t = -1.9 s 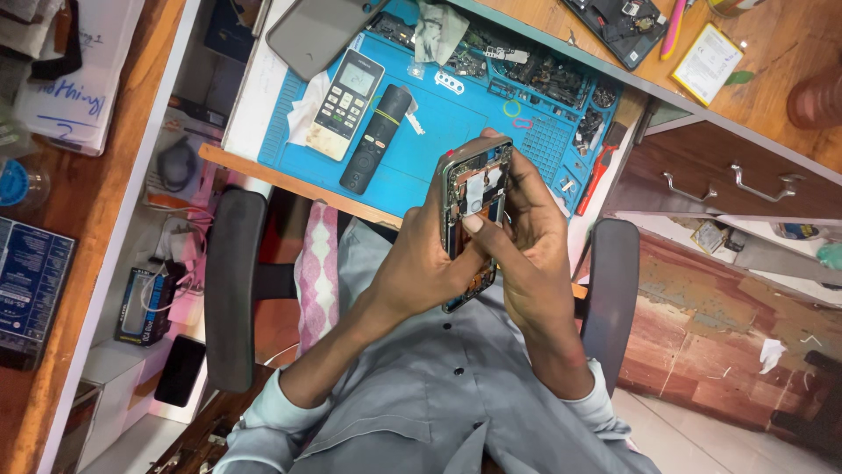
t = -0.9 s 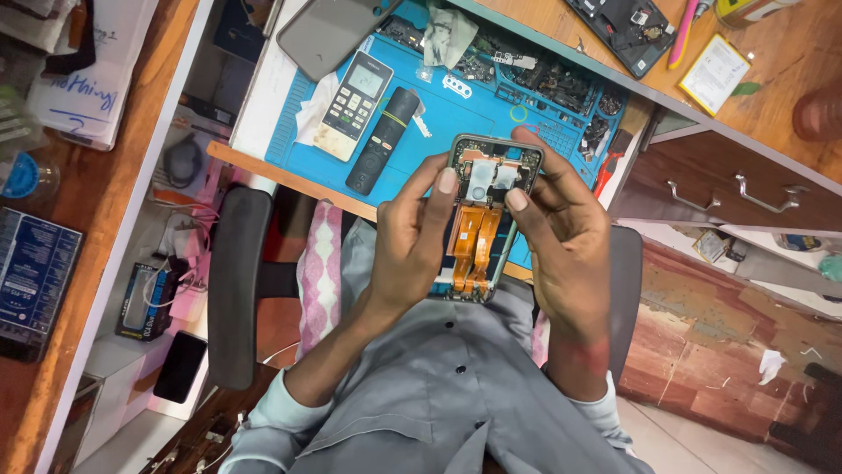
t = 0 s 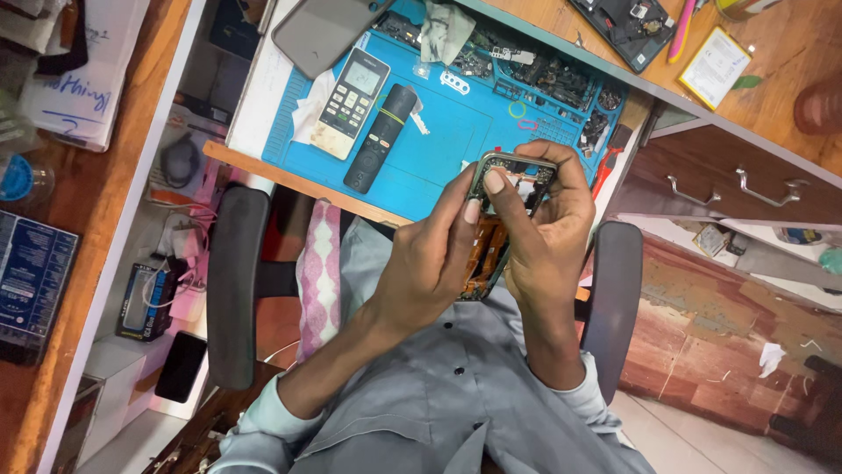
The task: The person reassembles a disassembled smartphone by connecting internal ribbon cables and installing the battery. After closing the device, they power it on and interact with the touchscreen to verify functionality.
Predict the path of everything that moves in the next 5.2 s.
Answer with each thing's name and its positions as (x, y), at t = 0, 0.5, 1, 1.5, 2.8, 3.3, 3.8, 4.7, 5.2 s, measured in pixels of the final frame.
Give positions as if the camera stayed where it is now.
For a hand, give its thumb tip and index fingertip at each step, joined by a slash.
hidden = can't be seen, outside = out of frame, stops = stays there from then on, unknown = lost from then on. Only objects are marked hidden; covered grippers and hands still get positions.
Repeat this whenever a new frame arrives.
Realme smartphone with open back: (500, 224) (501, 214) (504, 214) (478, 222) (462, 215) (466, 200) (463, 192) (517, 210) (570, 191)
yellow-edged phone battery: (716, 67) (716, 67) (716, 67) (716, 67) (716, 67) (716, 67) (716, 67) (716, 67) (757, 113)
left hand: (472, 210)/(477, 159) (477, 213)/(470, 170) (483, 217)/(471, 175) (455, 190)/(460, 148) (474, 189)/(446, 145) (479, 181)/(462, 137) (476, 174)/(464, 148) (534, 191)/(514, 147) (592, 166)/(578, 114)
right hand: (493, 175)/(520, 152) (485, 187)/(516, 159) (487, 185)/(519, 165) (519, 179)/(510, 138) (567, 174)/(556, 168) (488, 248)/(481, 228) (477, 221)/(473, 221) (598, 90)/(656, 98) (702, 110)/(702, 116)

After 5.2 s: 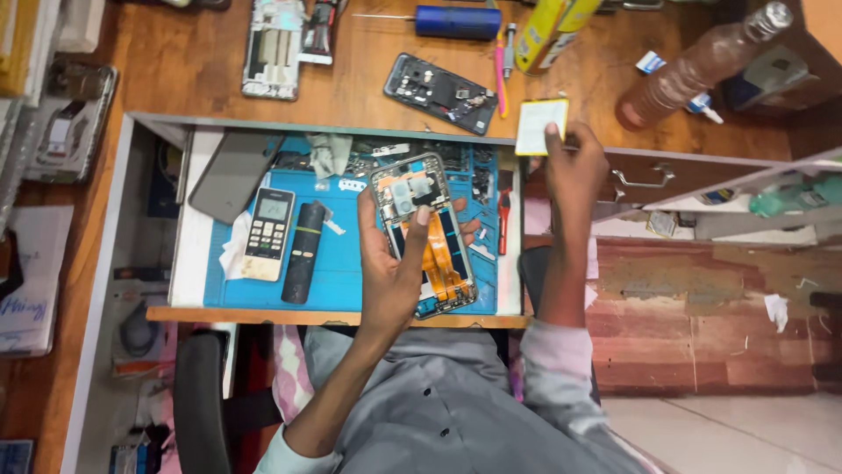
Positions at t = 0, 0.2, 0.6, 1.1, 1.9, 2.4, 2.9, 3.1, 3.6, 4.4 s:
Realme smartphone with open back: (424, 236) (401, 230) (389, 236) (369, 230) (378, 237) (382, 241) (392, 246) (393, 252) stops
yellow-edged phone battery: (542, 128) (526, 193) (425, 240) (429, 222) (350, 278) (303, 286) (305, 288) (285, 296) (294, 299) (302, 299)
left hand: (425, 213)/(408, 176) (404, 211)/(388, 175) (395, 215)/(377, 183) (366, 208)/(351, 181) (370, 225)/(349, 188) (327, 226)/(363, 185) (398, 250)/(387, 193) (403, 261)/(378, 189) (407, 265)/(370, 193) (403, 262)/(379, 209)
right hand: (546, 126)/(553, 129) (547, 209)/(581, 168) (483, 233)/(470, 196) (496, 213)/(502, 192) (430, 258)/(434, 238) (408, 267)/(424, 238) (424, 256)/(433, 244) (434, 237)/(441, 191) (421, 242)/(416, 201) (418, 234)/(407, 197)

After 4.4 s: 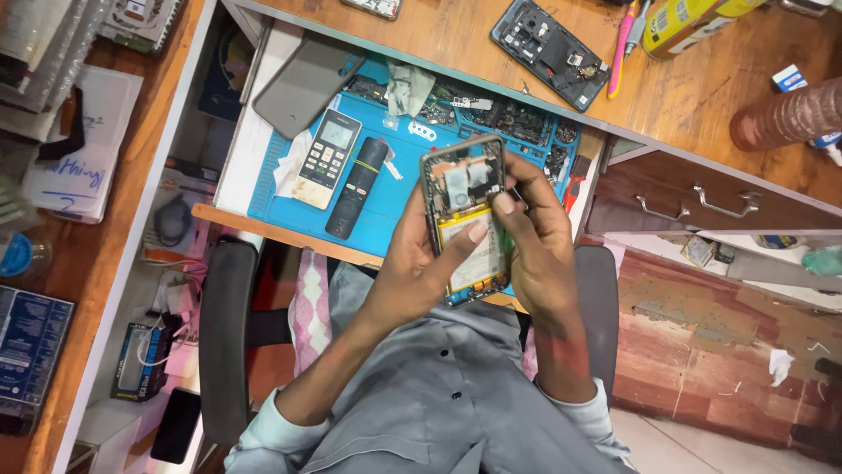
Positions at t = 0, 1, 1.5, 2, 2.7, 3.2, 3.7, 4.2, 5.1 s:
Realme smartphone with open back: (470, 220) (452, 207) (399, 255) (396, 258) (430, 279) (445, 238) (445, 236) (443, 236) (453, 239)
yellow-edged phone battery: (472, 249) (473, 231) (436, 280) (436, 284) (474, 304) hidden hidden hidden hidden
left hand: (483, 228)/(470, 164) (426, 202)/(417, 134) (331, 236)/(384, 238) (376, 211)/(380, 255) (373, 309)/(415, 276) (417, 230)/(436, 223) (457, 201)/(460, 209) (469, 207)/(459, 208) (487, 208)/(473, 208)
right hand: (504, 202)/(499, 159) (500, 247)/(484, 223) (505, 262)/(472, 259) (500, 273)/(462, 263) (508, 269)/(474, 272) (514, 243)/(496, 228) (483, 239)/(474, 238) (483, 234)/(473, 236) (487, 231)/(478, 228)

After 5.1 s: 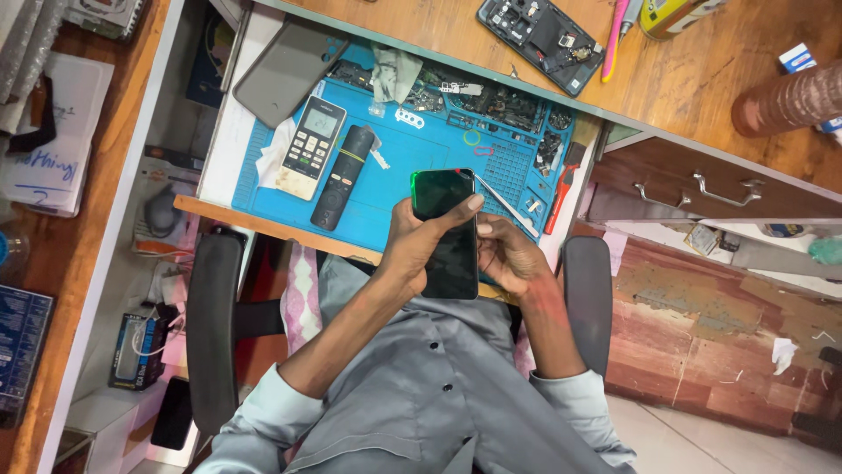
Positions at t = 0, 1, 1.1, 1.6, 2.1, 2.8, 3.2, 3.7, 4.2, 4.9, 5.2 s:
Realme smartphone with open back: (445, 234) (447, 235) (447, 235) (448, 234) (446, 235) (447, 235) (448, 234) (446, 233) (424, 200) (451, 197) (436, 190)
left hand: (477, 203)/(464, 203) (480, 205)/(468, 203) (480, 206)/(468, 202) (479, 205)/(467, 201) (479, 205)/(467, 201) (480, 205)/(469, 203) (480, 205)/(468, 203) (476, 201)/(466, 201) (448, 167)/(438, 168) (392, 151)/(448, 158) (384, 168)/(447, 135)
right hand: (481, 225)/(472, 222) (484, 226)/(479, 225) (484, 226)/(481, 226) (484, 226)/(488, 224) (483, 225)/(480, 221) (483, 223)/(480, 220) (482, 223)/(483, 220) (482, 223)/(474, 221) (454, 234)/(447, 222) (471, 231)/(463, 234) (453, 230)/(444, 223)

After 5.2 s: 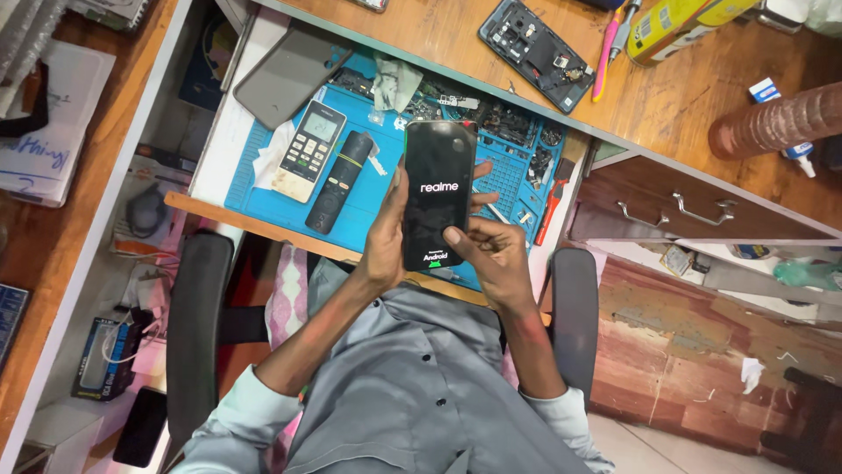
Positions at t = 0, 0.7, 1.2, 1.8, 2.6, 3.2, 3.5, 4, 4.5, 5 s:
Realme smartphone with open back: (438, 196) (516, 286) (514, 296) (508, 301) (495, 261) (424, 200) (405, 182) (349, 151) (369, 165) (386, 165)
left hand: (392, 171)/(451, 144) (479, 320)/(523, 278) (490, 345)/(528, 302) (506, 358)/(548, 310) (484, 276)/(501, 229) (398, 191)/(434, 154) (361, 159)/(422, 137) (297, 134)/(347, 93) (320, 142)/(378, 108) (340, 136)/(399, 107)
right hand: (451, 237)/(443, 230) (475, 274)/(478, 256) (468, 262)/(459, 245) (482, 255)/(458, 249) (463, 265)/(461, 223) (434, 234)/(430, 235) (447, 226)/(433, 234) (481, 262)/(486, 254) (479, 275)/(484, 266) (472, 273)/(479, 270)

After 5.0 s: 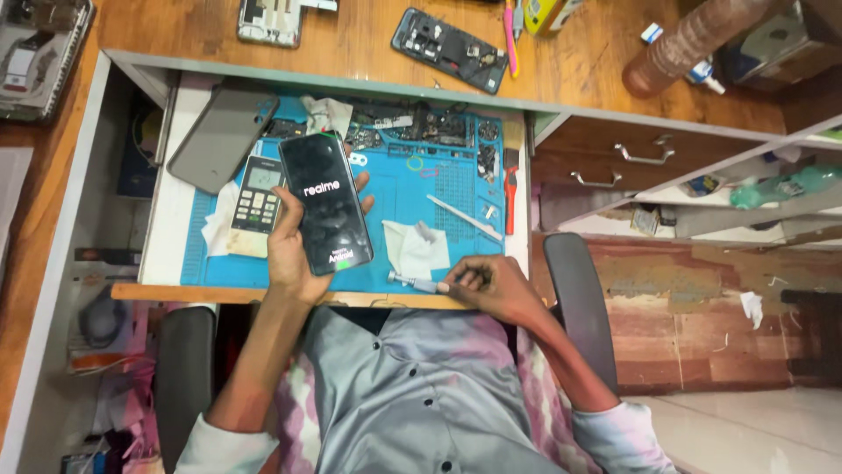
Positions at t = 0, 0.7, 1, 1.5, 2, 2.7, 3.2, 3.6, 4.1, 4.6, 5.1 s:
Realme smartphone with open back: (326, 203) (363, 203) (356, 207) (364, 206) (357, 203) (351, 204) (360, 211) (356, 209) (341, 202) (330, 204) (326, 203)
silver tweezers: (464, 217) (464, 217) (464, 217) (464, 217) (428, 202) (456, 205) (447, 210) (437, 215) (418, 225) stops
small silver screwdriver: (418, 283) (399, 290) (399, 290) (399, 290) (399, 290) (399, 290) (399, 290) hidden hidden hidden hidden
left hand: (274, 185)/(324, 151) (303, 176)/(365, 153) (295, 179)/(360, 159) (305, 177)/(365, 155) (320, 178)/(363, 157) (298, 180)/(355, 157) (309, 184)/(367, 165) (310, 183)/(357, 170) (286, 177)/(351, 162) (276, 190)/(328, 162) (270, 189)/(321, 161)
right hand: (444, 290)/(450, 287) (506, 376)/(483, 344) (506, 407)/(489, 376) (470, 426)/(462, 399) (421, 190)/(424, 180) (449, 177)/(458, 153) (379, 276)/(354, 217) (369, 285)/(343, 246) (365, 325)/(335, 261) (353, 293)/(334, 231) (356, 283)/(340, 223)

